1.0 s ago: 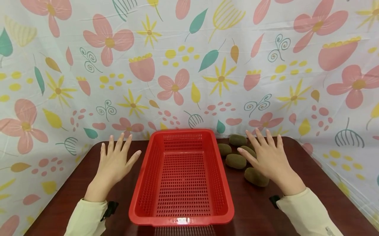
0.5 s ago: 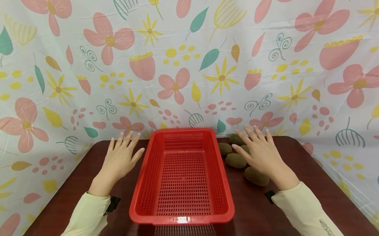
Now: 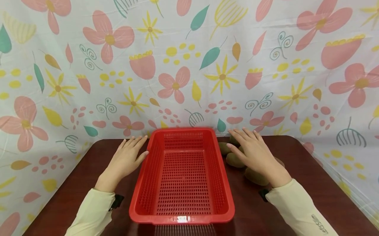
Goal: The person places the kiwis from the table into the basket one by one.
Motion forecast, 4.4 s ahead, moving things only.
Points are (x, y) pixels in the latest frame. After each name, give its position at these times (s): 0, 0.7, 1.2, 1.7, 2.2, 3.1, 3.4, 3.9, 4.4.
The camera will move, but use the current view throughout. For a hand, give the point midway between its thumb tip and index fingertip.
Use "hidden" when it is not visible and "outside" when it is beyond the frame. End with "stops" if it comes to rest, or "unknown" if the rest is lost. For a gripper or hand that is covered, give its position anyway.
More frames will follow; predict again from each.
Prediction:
left hand: (153, 145) (155, 151) (155, 152) stops
right hand: (234, 139) (231, 143) (233, 144) (238, 145) (245, 151) (256, 169) (257, 172) (257, 173) (254, 171)

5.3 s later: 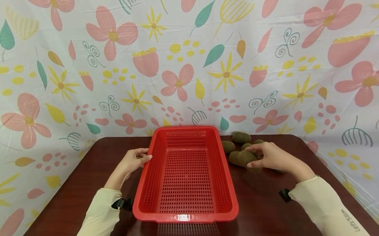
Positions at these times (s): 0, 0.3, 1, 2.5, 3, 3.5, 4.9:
brown kiwi: (249, 161) (245, 153) (220, 139) (166, 179) (169, 195) (166, 199) (166, 200)
right hand: (252, 158) (248, 151) (222, 137) (173, 180) (171, 195) (168, 199) (174, 180)

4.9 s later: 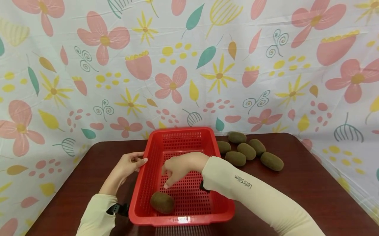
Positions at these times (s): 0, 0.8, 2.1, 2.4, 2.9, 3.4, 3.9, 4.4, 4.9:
brown kiwi: (236, 159) (236, 159) (236, 159) (236, 159) (234, 160) (233, 161) (234, 158) (234, 151) (232, 143)
right hand: (170, 183) (195, 152) (237, 151) (237, 154) (236, 157) (235, 159) (236, 154) (237, 148) (235, 141)

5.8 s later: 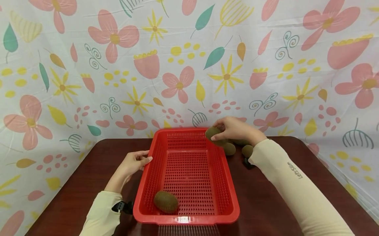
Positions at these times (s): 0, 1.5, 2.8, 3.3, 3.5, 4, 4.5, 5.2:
brown kiwi: (216, 136) (175, 157) (171, 181) stops
right hand: (218, 134) (176, 157) (172, 181) (173, 180) (174, 178) (180, 167) (204, 149) (254, 147)

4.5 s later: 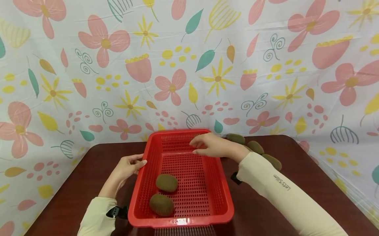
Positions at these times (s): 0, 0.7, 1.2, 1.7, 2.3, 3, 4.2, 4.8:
long brown kiwi: (272, 162) (272, 162) (272, 162) (269, 164) (268, 166) (269, 164) (249, 154) (231, 143)
right hand: (197, 150) (246, 147) (270, 152) (272, 156) (272, 163) (272, 161) (252, 149) (236, 139)

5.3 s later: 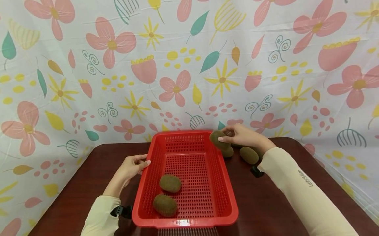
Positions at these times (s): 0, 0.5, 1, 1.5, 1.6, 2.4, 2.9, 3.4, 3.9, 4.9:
long brown kiwi: (220, 140) (203, 136) (188, 141) (175, 151) (174, 153) (176, 167) (176, 167) (177, 166) stops
right hand: (225, 137) (206, 134) (192, 140) (180, 153) (179, 155) (182, 165) (182, 167) (181, 165) (183, 160) (201, 132)

